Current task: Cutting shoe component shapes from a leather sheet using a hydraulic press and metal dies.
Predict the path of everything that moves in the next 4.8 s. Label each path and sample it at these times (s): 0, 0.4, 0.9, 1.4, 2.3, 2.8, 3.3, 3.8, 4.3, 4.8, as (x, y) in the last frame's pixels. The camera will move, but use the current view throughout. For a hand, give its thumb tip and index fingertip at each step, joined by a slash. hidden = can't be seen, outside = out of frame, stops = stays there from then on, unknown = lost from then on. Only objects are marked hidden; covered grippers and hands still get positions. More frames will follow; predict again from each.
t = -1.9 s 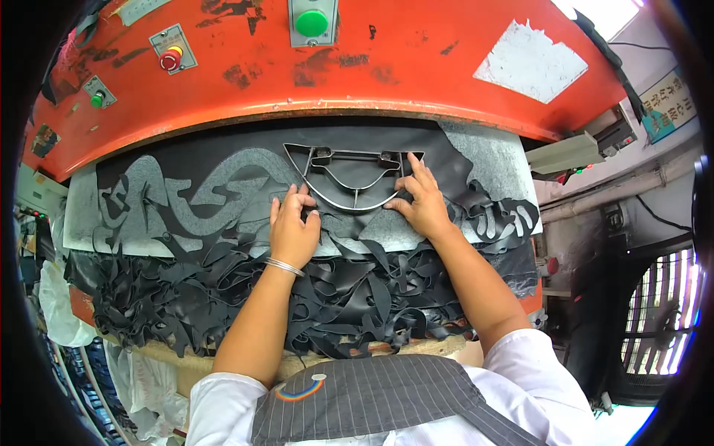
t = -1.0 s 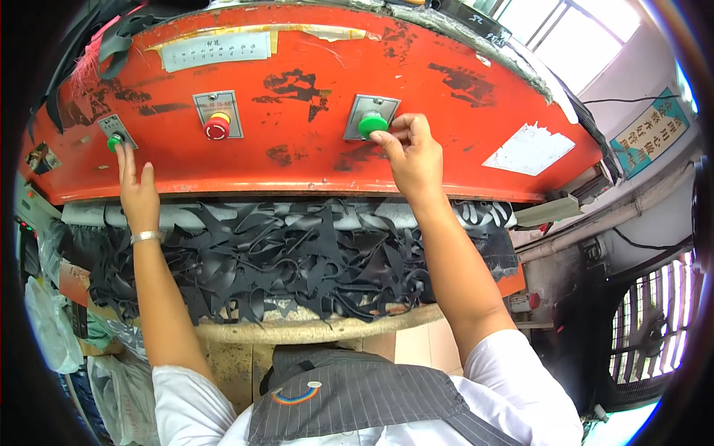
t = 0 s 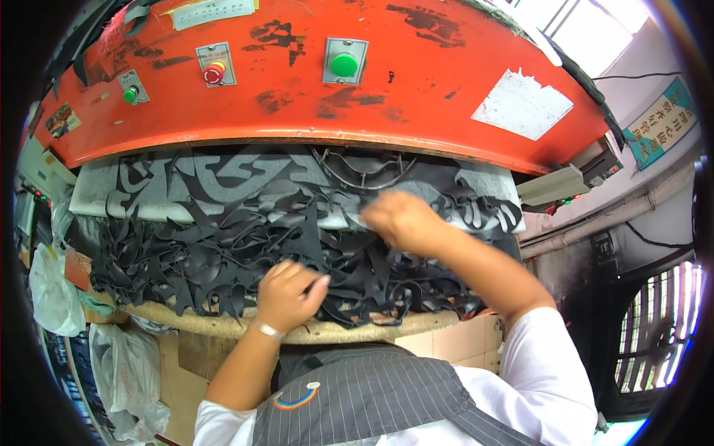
large curved metal cutting die: (364, 166) (358, 156) (399, 146) (397, 146) (391, 150) hidden hidden hidden (375, 148) (467, 133)
sliding press table with white cutting board: (296, 223) (319, 221) (319, 221) (319, 221) (319, 221) (319, 221) (319, 221) (342, 215) (372, 204) (372, 204)
left hand: (323, 283)/(317, 282) (359, 219)/(356, 195) (341, 174)/(332, 155) (337, 158)/(333, 153) (337, 158)/(331, 155) (133, 107)/(106, 114) (271, 292)/(271, 290) (306, 308)/(300, 310) (333, 190)/(331, 176) (325, 163)/(322, 144)
right hand: (377, 232)/(368, 220) (325, 156)/(328, 155) (433, 139)/(430, 137) (427, 176)/(438, 150) (423, 177)/(436, 154) (329, 89)/(356, 71) (322, 317)/(331, 290) (339, 322)/(340, 307) (400, 164)/(416, 140) (469, 151)/(472, 147)

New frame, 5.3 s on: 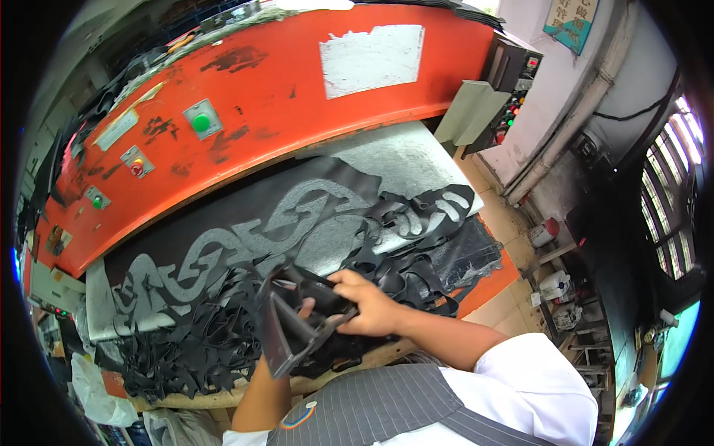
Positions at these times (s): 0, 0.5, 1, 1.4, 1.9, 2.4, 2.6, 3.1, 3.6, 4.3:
large curved metal cutting die: (303, 316) (271, 391) (255, 357) (231, 361) stops
small oval metal cutting die: hidden hidden hidden hidden hidden hidden hidden (76, 127) (77, 130) outside
cut black leather pieces: (299, 307) outside outside hidden hidden hidden hidden hidden hidden hidden
left hand: (310, 313)/(301, 292) outside outside outside (305, 316)/(295, 293) (372, 347)/(370, 322) unknown
right hand: (335, 326)/(329, 300) (292, 398)/(282, 387) (281, 373)/(273, 344) (257, 322)/(256, 291) (429, 228)/(440, 211) (491, 253)/(496, 248) (406, 197)/(406, 176) (152, 68)/(166, 45) (155, 95)/(155, 74) outside

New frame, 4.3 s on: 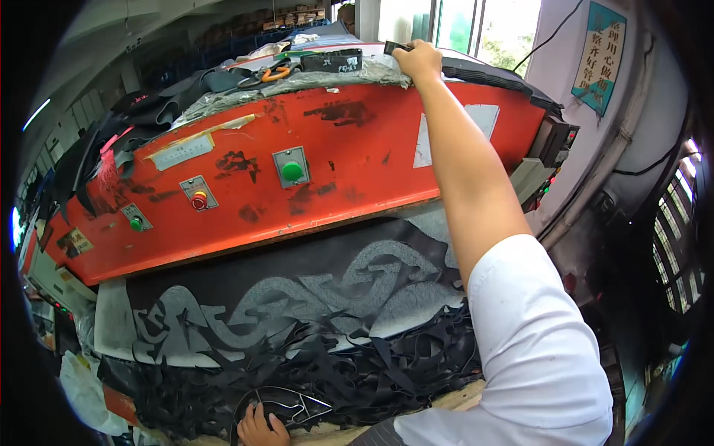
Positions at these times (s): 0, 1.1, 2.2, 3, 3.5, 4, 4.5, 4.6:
small oval metal cutting die: (398, 49) (422, 246) hidden hidden hidden (415, 233) (415, 233) hidden
left hand: (270, 415)/(258, 405) (264, 412)/(252, 401) (135, 267)/(110, 265) (357, 430)/(352, 424) (353, 431)/(349, 426) (354, 433)/(351, 421) (258, 366)/(260, 365) (222, 323)/(223, 316)
right hand: (393, 53)/(407, 49) (426, 257)/(434, 238) (293, 227)/(311, 217) (416, 264)/(420, 269) (435, 227)/(444, 230) (417, 243)/(417, 221) (414, 234)/(428, 208) (393, 235)/(407, 208)

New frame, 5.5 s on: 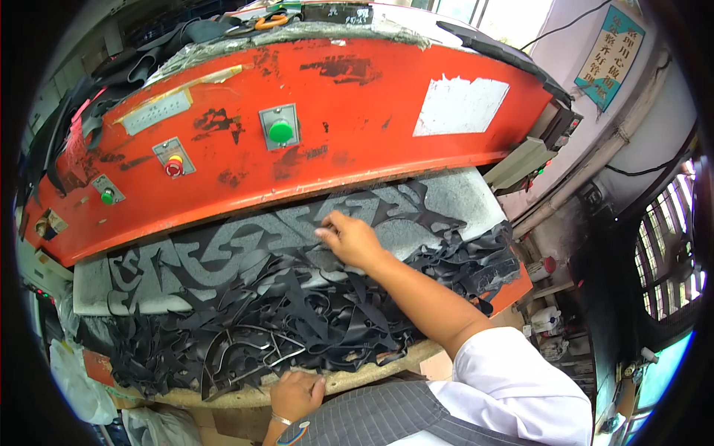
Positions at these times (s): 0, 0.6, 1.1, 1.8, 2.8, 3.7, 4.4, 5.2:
small oval metal cutting die: hidden (391, 174) (426, 165) (168, 48) stops
black leather sheet: (268, 236) (268, 236) (268, 236) (249, 227) (265, 220) (275, 237) (269, 236) (275, 223)
left hand: (321, 382)/(317, 382) (336, 384)/(328, 392) (314, 398)/(310, 397) (146, 279)/(141, 266) (136, 286)/(137, 271) (128, 338)/(127, 330) (201, 334)/(193, 324) (230, 302)/(222, 267)
right hand: (318, 230)/(327, 222) (383, 174)/(401, 165) (422, 141)/(425, 157) (166, 54)/(178, 35) (391, 190)/(382, 177) (465, 212)/(461, 201) (317, 305)/(308, 286) (373, 252)/(384, 237)

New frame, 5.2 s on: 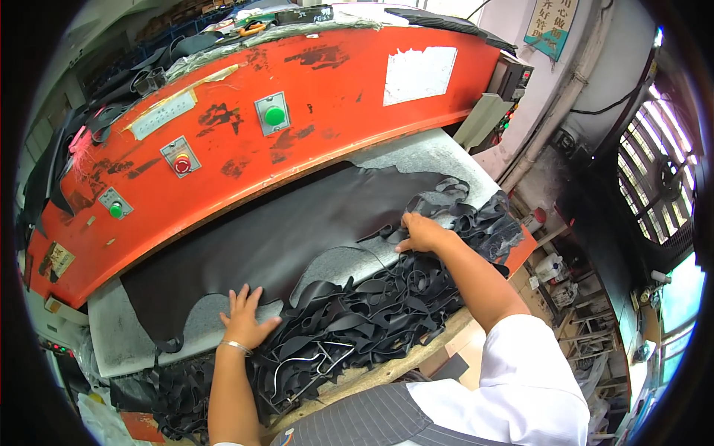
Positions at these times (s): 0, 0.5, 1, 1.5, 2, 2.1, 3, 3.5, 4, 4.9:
large curved metal cutting die: (307, 370) (307, 370) (305, 391) (314, 380) (302, 403) (302, 428) (248, 371) (237, 365) (241, 360) (131, 331)
black leather sheet: (284, 236) (292, 243) (262, 254) stops
left hand: (275, 324)/(257, 292) (291, 343)/(272, 314) (201, 360)/(194, 348) (200, 377)/(186, 351) (200, 390)/(197, 375) (201, 392)/(199, 377) (220, 407)/(220, 390) (229, 412)/(234, 404) (217, 352)/(224, 347) (118, 353)/(109, 327)
right hand: (397, 242)/(403, 225) (467, 225)/(469, 218) (319, 383)/(313, 368) (276, 384)/(287, 380) (296, 376)/(292, 382) (288, 400)/(286, 400) (214, 375)/(237, 360) (210, 380)/(231, 356) (236, 374)/(243, 373) (162, 382)/(138, 346)

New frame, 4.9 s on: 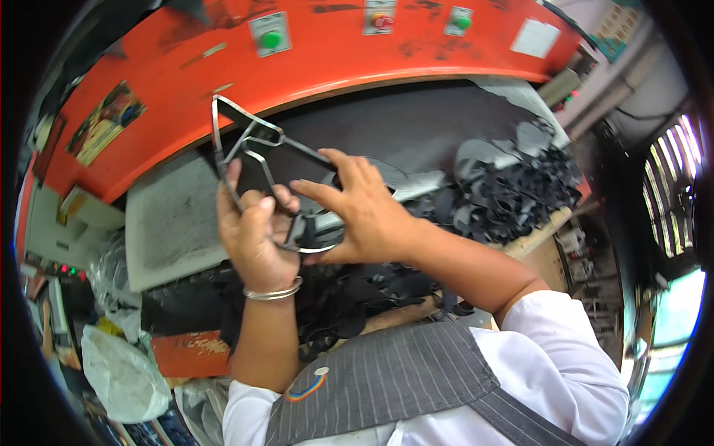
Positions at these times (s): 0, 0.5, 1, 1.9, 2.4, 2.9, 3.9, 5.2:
large curved metal cutting die: (273, 178) (283, 178) (284, 186) (287, 184) (288, 189) (288, 189) (288, 189) (318, 148)
sliding press table with white cutting board: (363, 217) (363, 217) (363, 217) (363, 217) (363, 217) (363, 217) (341, 241) (347, 225)
left hand: (263, 201)/(242, 163) (276, 234)/(264, 221) (235, 202)/(216, 185) (233, 203)/(216, 178) (224, 211)/(206, 192) (387, 141)/(369, 159) (348, 352)/(335, 354) (275, 198)/(262, 185)
right hand: (322, 258)/(307, 190) (318, 206)/(298, 177) (325, 196)/(306, 159) (326, 191)/(331, 163) (393, 156)/(412, 118) (571, 73)/(577, 81) (410, 315)/(398, 302) (346, 126)/(350, 125)

